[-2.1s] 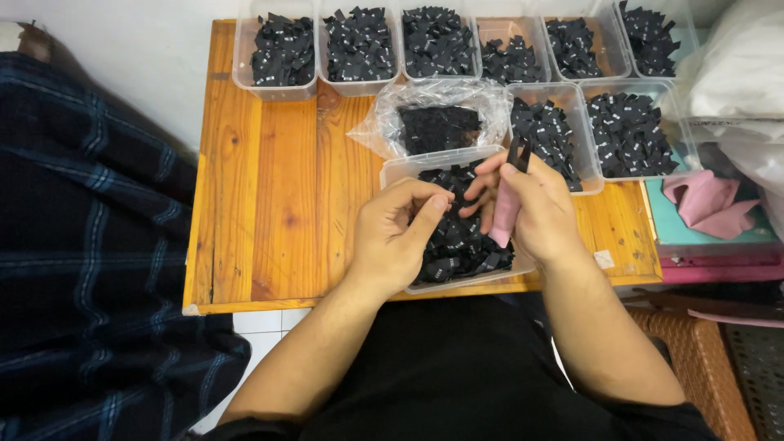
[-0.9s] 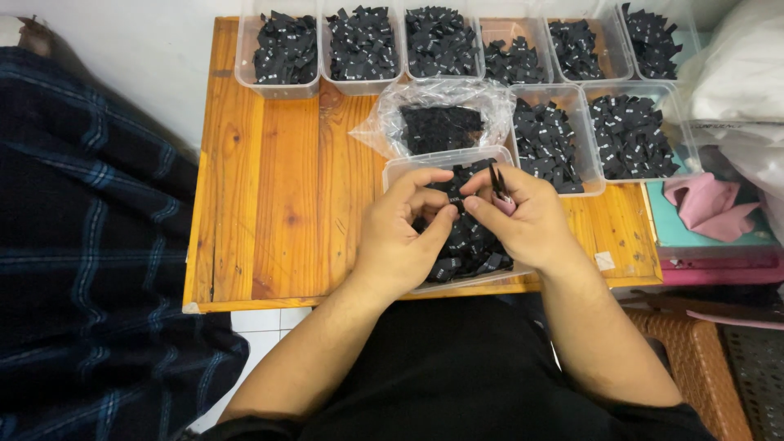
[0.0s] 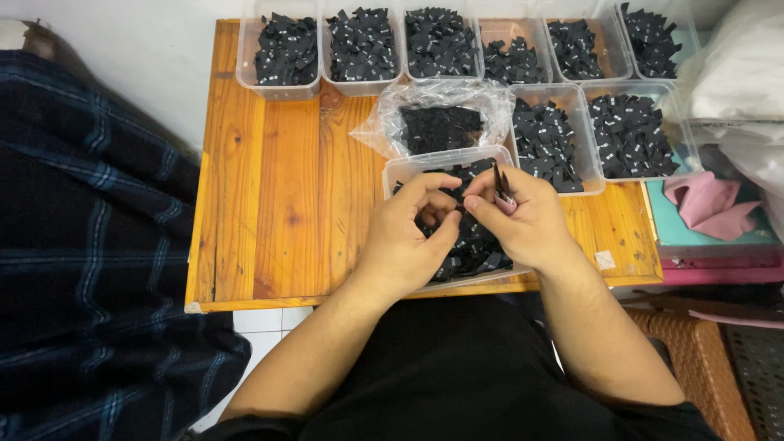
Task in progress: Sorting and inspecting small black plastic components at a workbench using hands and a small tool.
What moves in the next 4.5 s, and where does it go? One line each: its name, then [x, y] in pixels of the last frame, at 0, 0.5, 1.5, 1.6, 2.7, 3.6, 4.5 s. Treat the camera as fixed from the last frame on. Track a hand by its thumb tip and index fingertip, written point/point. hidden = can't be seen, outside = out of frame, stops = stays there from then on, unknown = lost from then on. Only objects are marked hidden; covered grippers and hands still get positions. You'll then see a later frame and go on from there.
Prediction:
pink-handled thread snips: [503, 197] [506, 195] hidden hidden hidden hidden [521, 183]
small black label with white print: [459, 202] [460, 197] [448, 198] [448, 197] [448, 197] [460, 184] hidden
left hand: [458, 216]/[462, 186] [452, 204]/[455, 196] [438, 194]/[442, 190] [437, 193]/[441, 188] [438, 194]/[442, 192] [437, 193]/[450, 184] [435, 55]/[438, 43]
right hand: [468, 201]/[470, 195] [474, 192]/[471, 189] [459, 208]/[458, 197] [459, 208]/[456, 198] [460, 206]/[459, 198] [468, 191]/[466, 175] [523, 190]/[513, 170]

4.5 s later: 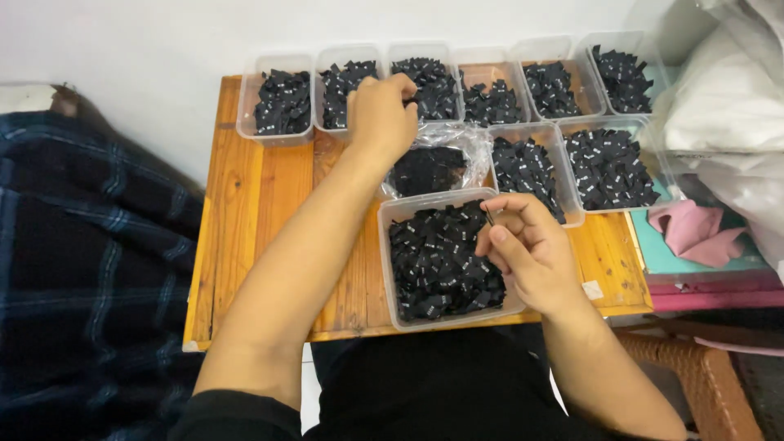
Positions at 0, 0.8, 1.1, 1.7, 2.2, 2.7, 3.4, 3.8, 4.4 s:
pink-handled thread snips: [494, 222] [543, 240] [549, 240] [531, 251] [515, 260] [503, 259] [459, 264] [452, 265] [449, 264]
small black label with white print: hidden hidden hidden hidden [461, 256] [454, 254] [432, 249] [429, 253] [427, 254]
left hand: [414, 103]/[417, 92] [424, 227]/[436, 227] [436, 226]/[436, 232] [442, 242]/[452, 223] [454, 265]/[463, 237] [439, 256]/[441, 243] [424, 252]/[429, 246] stops
right hand: [495, 229]/[487, 209] [526, 233]/[499, 220] [527, 236]/[506, 223] [511, 254]/[491, 235] [479, 266]/[478, 249] [474, 261]/[467, 245] [460, 266]/[439, 259] [450, 268]/[433, 266] [442, 265]/[431, 266]

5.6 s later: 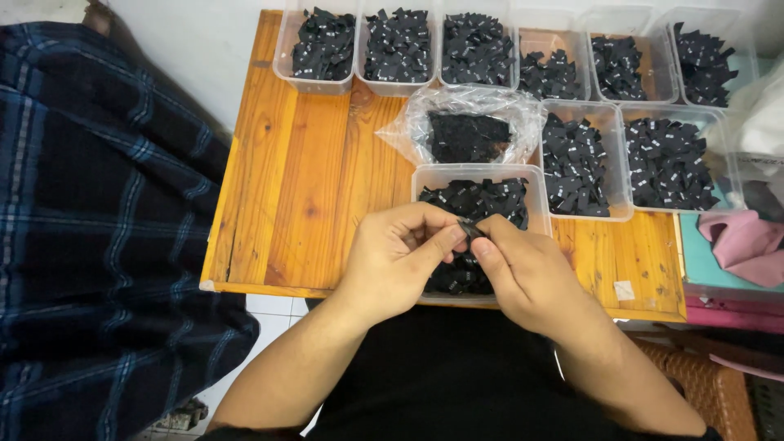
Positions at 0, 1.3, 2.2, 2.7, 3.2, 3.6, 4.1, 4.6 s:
pink-handled thread snips: [477, 234] hidden [537, 220] [548, 231] [561, 231] [554, 229] [549, 225] [540, 249]
small black label with white print: [463, 224] [463, 180] [493, 224] [496, 237] [507, 230] [504, 234] [503, 236] [493, 229]
left hand: [460, 229]/[466, 230] [452, 177]/[461, 174] [484, 235]/[493, 232] [495, 244]/[498, 218] [497, 235]/[503, 225] [495, 240]/[499, 225] [497, 244]/[502, 228] [488, 232]/[492, 225]
right hand: [481, 244]/[472, 246] [481, 178]/[474, 213] [504, 229]/[494, 221] [507, 243]/[503, 227] [511, 232]/[510, 224] [507, 234]/[508, 224] [516, 232]/[510, 227] [529, 250]/[504, 233]

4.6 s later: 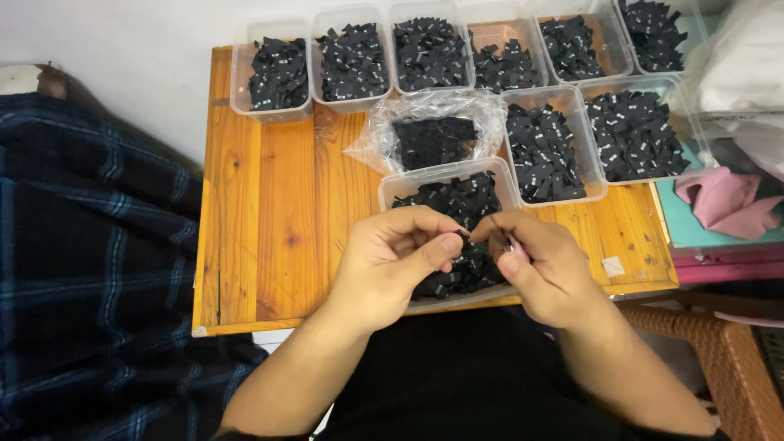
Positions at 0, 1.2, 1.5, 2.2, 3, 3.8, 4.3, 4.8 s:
pink-handled thread snips: [512, 247] [497, 257] [498, 257] [493, 249] [494, 254] [498, 249] [492, 248] [491, 249]
left hand: [457, 240]/[461, 232] [458, 247]/[464, 248] [458, 247]/[464, 248] [460, 238]/[465, 235] [450, 237]/[457, 239] [451, 241]/[458, 238] [457, 240]/[462, 240] [462, 239]/[468, 244]
right hand: [500, 251]/[476, 236] [477, 263]/[465, 248] [478, 258]/[465, 252] [479, 252]/[465, 248] [476, 257]/[465, 255] [480, 251]/[470, 251] stops

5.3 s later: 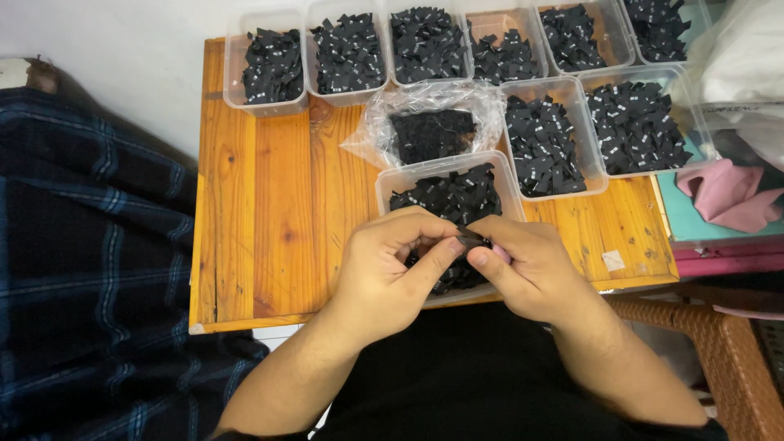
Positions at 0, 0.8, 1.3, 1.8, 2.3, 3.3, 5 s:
pink-handled thread snips: [490, 245] [487, 238] [512, 223] [539, 205] [563, 203] [564, 176] [574, 265]
small black label with white print: [461, 238] [457, 227] [460, 225] [484, 212] [453, 134] [337, 59] hidden
left hand: [460, 236]/[463, 244] [449, 227]/[454, 229] [459, 234]/[458, 207] [467, 223]/[474, 196] [450, 143]/[449, 120] [347, 58]/[349, 55] unknown
right hand: [473, 248]/[464, 246] [468, 235]/[463, 245] [470, 230]/[467, 222] [502, 206]/[498, 206] [532, 207]/[530, 158] [537, 180]/[533, 146] [567, 271]/[553, 259]

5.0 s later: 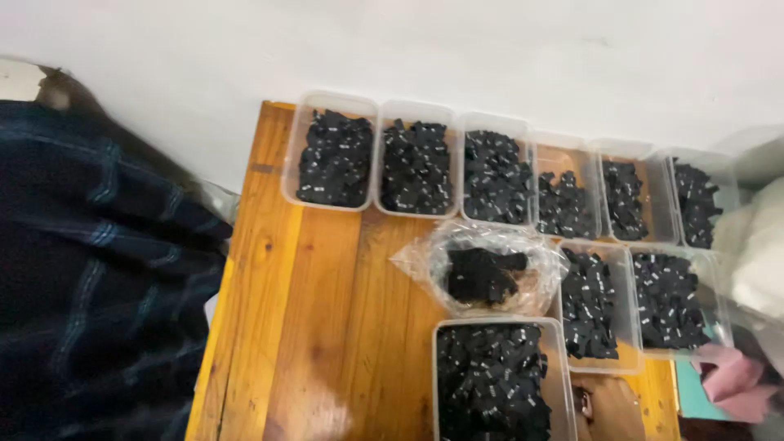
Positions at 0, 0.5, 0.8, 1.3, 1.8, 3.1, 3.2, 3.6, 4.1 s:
pink-handled thread snips: [584, 402] [585, 386] [585, 376] [564, 348] [580, 385] [595, 387] [593, 387] stops
right hand: [577, 407]/[562, 388] [575, 392]/[569, 373] [577, 381]/[575, 367] [557, 357]/[557, 336] [577, 393]/[568, 364] [579, 373]/[584, 368] stops

